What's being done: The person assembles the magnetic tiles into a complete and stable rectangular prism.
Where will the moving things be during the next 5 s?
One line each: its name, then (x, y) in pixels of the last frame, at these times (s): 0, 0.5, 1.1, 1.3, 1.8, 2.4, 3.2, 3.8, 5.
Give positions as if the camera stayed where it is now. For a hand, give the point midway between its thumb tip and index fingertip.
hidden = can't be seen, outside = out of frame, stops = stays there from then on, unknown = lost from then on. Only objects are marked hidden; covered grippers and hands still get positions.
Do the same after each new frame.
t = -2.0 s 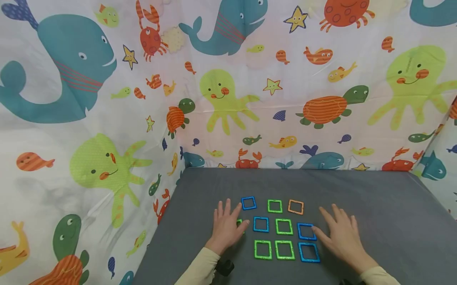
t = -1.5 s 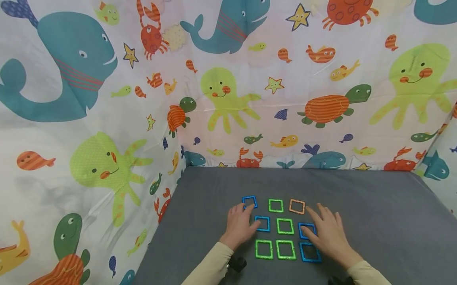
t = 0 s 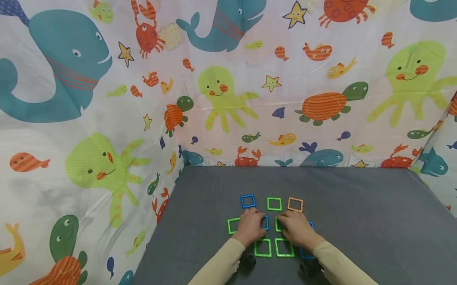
left hand: (265, 220) (265, 220) (266, 220) (266, 221) (267, 221) (266, 219) (243, 222) (241, 223) (245, 220)

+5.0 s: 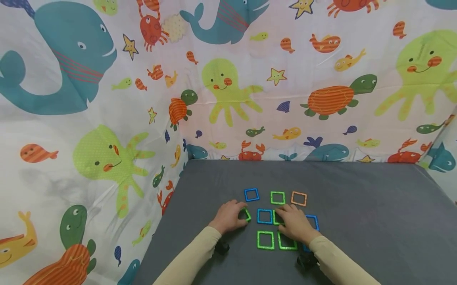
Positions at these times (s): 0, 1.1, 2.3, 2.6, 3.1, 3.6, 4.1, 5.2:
green square magnetic tile: (243, 215) (253, 208) (253, 211) stops
left hand: (248, 213) (259, 206) (258, 210) stops

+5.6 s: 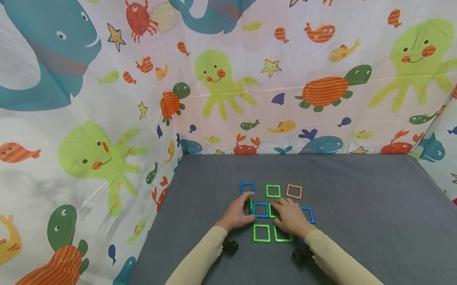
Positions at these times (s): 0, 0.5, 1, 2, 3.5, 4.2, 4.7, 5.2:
right hand: (274, 209) (274, 209) (273, 209) (272, 200) (268, 193) (269, 190) (275, 187) (266, 190)

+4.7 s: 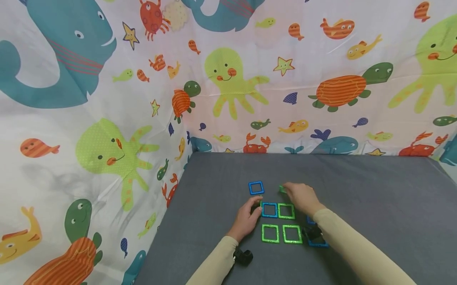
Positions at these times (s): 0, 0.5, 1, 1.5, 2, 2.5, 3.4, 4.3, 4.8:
green square magnetic tile: (286, 189) (276, 193) (271, 197) stops
right hand: (285, 188) (276, 190) (271, 193) (268, 196) (266, 194) (266, 194) (296, 186) (300, 194) (298, 195)

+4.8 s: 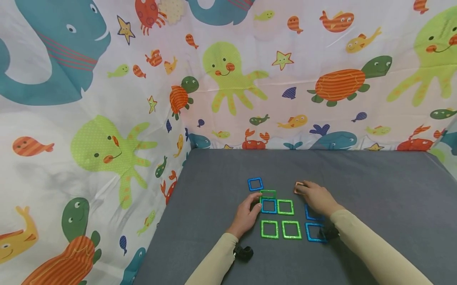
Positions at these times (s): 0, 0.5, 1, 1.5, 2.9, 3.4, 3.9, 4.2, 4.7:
orange square magnetic tile: (302, 188) (302, 187) (303, 184) (302, 185) (286, 194) stops
right hand: (298, 190) (299, 187) (303, 181) (303, 181) (287, 191) (286, 191) (284, 191) (286, 190) (308, 196)

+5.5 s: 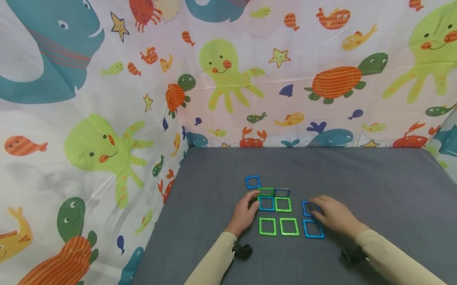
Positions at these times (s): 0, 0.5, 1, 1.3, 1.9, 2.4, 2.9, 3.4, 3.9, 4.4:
blue square magnetic tile: (311, 208) (311, 209) (311, 208) (311, 208) (310, 207) (310, 196) (291, 193) (276, 194) (269, 196) (266, 196)
left hand: (260, 194) (260, 195) (260, 195) (260, 194) (261, 197) (260, 198) (260, 201) stops
right hand: (310, 205) (309, 208) (306, 209) (306, 209) (305, 209) (305, 197) (287, 195) (273, 198) (266, 199) (263, 200)

